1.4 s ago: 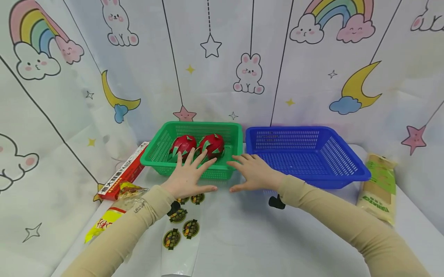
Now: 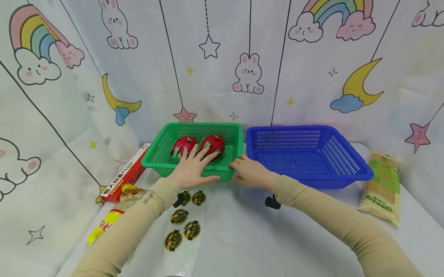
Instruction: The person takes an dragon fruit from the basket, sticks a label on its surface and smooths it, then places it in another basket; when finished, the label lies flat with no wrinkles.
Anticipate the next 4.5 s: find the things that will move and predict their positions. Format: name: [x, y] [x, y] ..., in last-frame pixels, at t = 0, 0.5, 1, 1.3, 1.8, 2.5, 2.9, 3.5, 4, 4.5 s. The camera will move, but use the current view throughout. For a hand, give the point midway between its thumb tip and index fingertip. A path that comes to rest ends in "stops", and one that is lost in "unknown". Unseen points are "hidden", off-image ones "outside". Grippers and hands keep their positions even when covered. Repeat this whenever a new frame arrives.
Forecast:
red dragon fruit: [213, 146] [213, 146] [213, 146] [213, 146] [213, 146] [213, 146] [213, 146] [220, 147] stops

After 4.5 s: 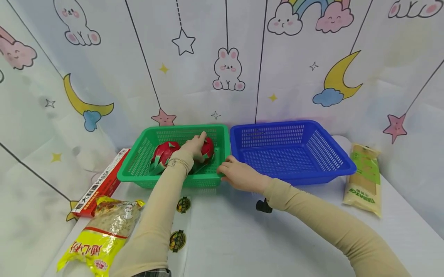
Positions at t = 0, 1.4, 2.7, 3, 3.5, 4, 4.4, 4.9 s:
red dragon fruit: [203, 150] [203, 135] [221, 182] [225, 190] [227, 201] [229, 211] [233, 219] [236, 223]
left hand: [206, 148] [206, 134] [223, 186] [226, 194] [228, 207] [230, 217] [233, 224] [237, 228]
right hand: [221, 179] [221, 180] [232, 174] [234, 183] [237, 195] [240, 206] [243, 213] [246, 219]

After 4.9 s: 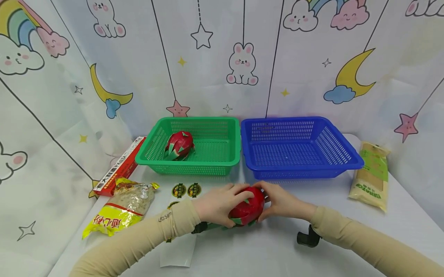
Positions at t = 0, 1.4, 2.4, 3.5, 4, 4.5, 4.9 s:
red dragon fruit: [246, 206] [249, 215] [244, 217] stops
white sticker sheet: [180, 239] [180, 239] [180, 239] [180, 239] [176, 230] [181, 233] [181, 238]
round black and gold label: [176, 210] [176, 210] [176, 210] [176, 210] [177, 211] [180, 215] [180, 221]
left hand: [246, 212] [245, 212] [243, 199] [177, 202] [178, 199] [181, 206] [182, 217]
right hand: [255, 205] [256, 207] [261, 214] [261, 217] stops

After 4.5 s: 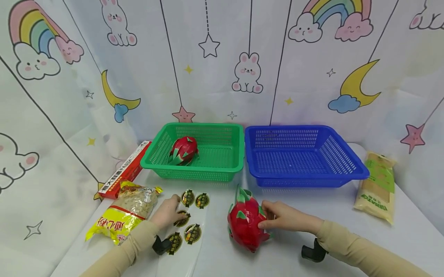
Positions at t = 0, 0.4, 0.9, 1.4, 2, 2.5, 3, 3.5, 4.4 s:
white sticker sheet: [185, 232] [187, 236] [190, 241] [197, 233] [204, 227] [207, 226] [209, 226] stops
round black and gold label: [182, 219] [183, 225] [184, 230] [192, 217] [201, 214] [212, 213] [218, 213] [219, 212] [220, 210]
left hand: [184, 210] [184, 221] [188, 223] [196, 207] [206, 204] [216, 203] [222, 203] stops
right hand: [265, 224] [264, 224] [265, 223] [257, 209] [240, 210] [233, 208] [229, 210] [227, 205] [228, 204]

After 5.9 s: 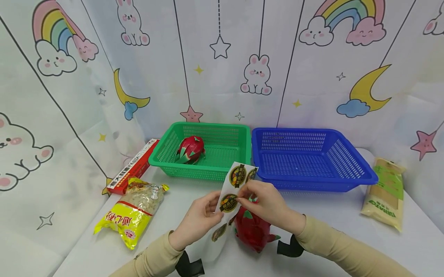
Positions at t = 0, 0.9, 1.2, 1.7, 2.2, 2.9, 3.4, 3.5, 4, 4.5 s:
white sticker sheet: [226, 213] [226, 212] [226, 212] [223, 213] [222, 213] [211, 220] [203, 225] [202, 226] [195, 227] [191, 222]
round black and gold label: [228, 203] [230, 200] [230, 201] [230, 199] [233, 196] [239, 195] [240, 194] stops
left hand: [228, 203] [226, 201] [225, 201] [224, 201] [218, 202] [204, 208] [197, 211] [195, 211] [187, 208] [184, 208]
right hand: [240, 200] [242, 199] [243, 200] [243, 201] [247, 201] [252, 200] [253, 199] stops

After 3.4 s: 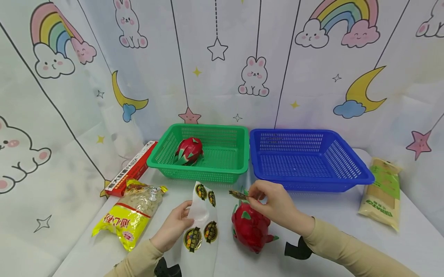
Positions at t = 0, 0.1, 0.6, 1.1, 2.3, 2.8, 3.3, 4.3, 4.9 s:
white sticker sheet: [201, 225] [201, 225] [194, 227] [189, 222] [189, 218] stops
round black and gold label: [238, 195] [239, 195] [240, 194] [240, 194] [251, 197] [256, 234] stops
left hand: [196, 212] [194, 212] [186, 209] [182, 209] [185, 207] [223, 216] [248, 220] [252, 223] [252, 220]
right hand: [251, 200] [252, 200] [253, 199] [253, 198] [263, 203] [268, 228] [267, 234] [265, 230] [254, 215]

